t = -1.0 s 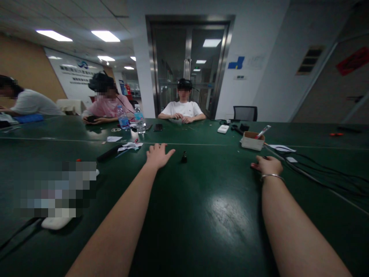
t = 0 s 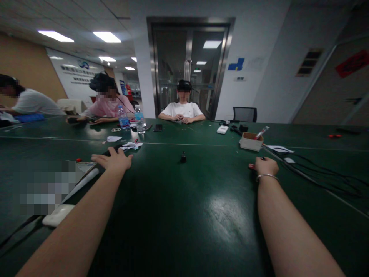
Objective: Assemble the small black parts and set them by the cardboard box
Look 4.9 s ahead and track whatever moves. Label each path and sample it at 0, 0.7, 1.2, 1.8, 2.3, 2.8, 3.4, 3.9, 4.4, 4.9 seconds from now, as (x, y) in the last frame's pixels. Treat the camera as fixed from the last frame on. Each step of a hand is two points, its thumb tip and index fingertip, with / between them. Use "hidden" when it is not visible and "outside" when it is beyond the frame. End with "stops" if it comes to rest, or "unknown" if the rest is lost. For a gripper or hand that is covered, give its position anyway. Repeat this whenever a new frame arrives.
small black clip-like part: (183, 158) (188, 157) (191, 156) (194, 158) stops
left hand: (132, 153)/(120, 151) (190, 154)/(189, 154) (189, 152)/(190, 151) (192, 158)/(192, 158) (190, 153)/(188, 162) (191, 153)/(188, 164) (190, 155)/(188, 161) (190, 157)/(190, 157) (190, 159)/(190, 156) (190, 157)/(190, 160)

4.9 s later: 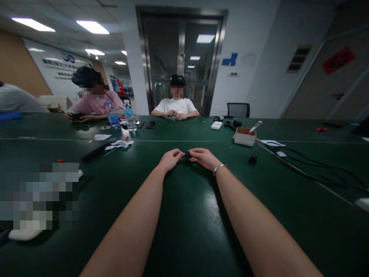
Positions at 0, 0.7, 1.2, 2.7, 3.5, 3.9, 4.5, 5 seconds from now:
left hand: (183, 154)/(183, 157) (181, 150)/(179, 159) (181, 150)/(179, 158) (182, 153)/(182, 150) stops

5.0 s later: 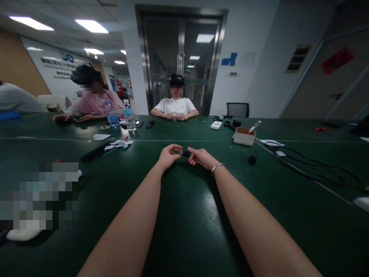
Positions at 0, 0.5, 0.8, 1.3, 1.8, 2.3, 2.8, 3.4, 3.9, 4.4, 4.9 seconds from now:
right hand: (188, 148)/(189, 158) (187, 150)/(189, 157) (186, 156)/(188, 155) (187, 152)/(189, 155) (188, 147)/(191, 158) (186, 153)/(187, 151) (186, 151)/(186, 155) (186, 154)/(186, 151) (186, 155)/(186, 148) (185, 153)/(186, 152) (187, 156)/(186, 153)

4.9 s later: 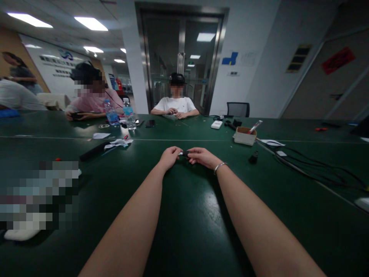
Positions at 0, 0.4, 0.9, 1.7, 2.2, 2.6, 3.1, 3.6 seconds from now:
left hand: (181, 149)/(183, 151) (180, 150)/(183, 150) (181, 149)/(181, 151) (180, 145)/(181, 152) (182, 149)/(181, 151) (183, 148)/(178, 158) (183, 150)/(183, 149) (182, 148)/(182, 152)

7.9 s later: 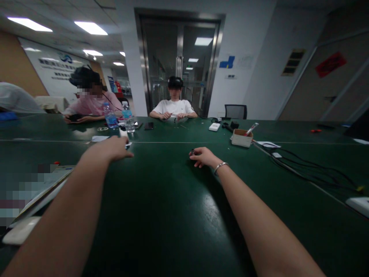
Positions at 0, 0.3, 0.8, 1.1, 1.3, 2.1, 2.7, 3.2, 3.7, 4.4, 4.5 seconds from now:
small black clip-like part: (191, 154) (182, 155) stops
right hand: (189, 159)/(190, 156) (178, 163)/(178, 160) (182, 159)/(182, 156) (183, 155)/(183, 155) (183, 154)/(184, 156) (186, 155)/(184, 152) stops

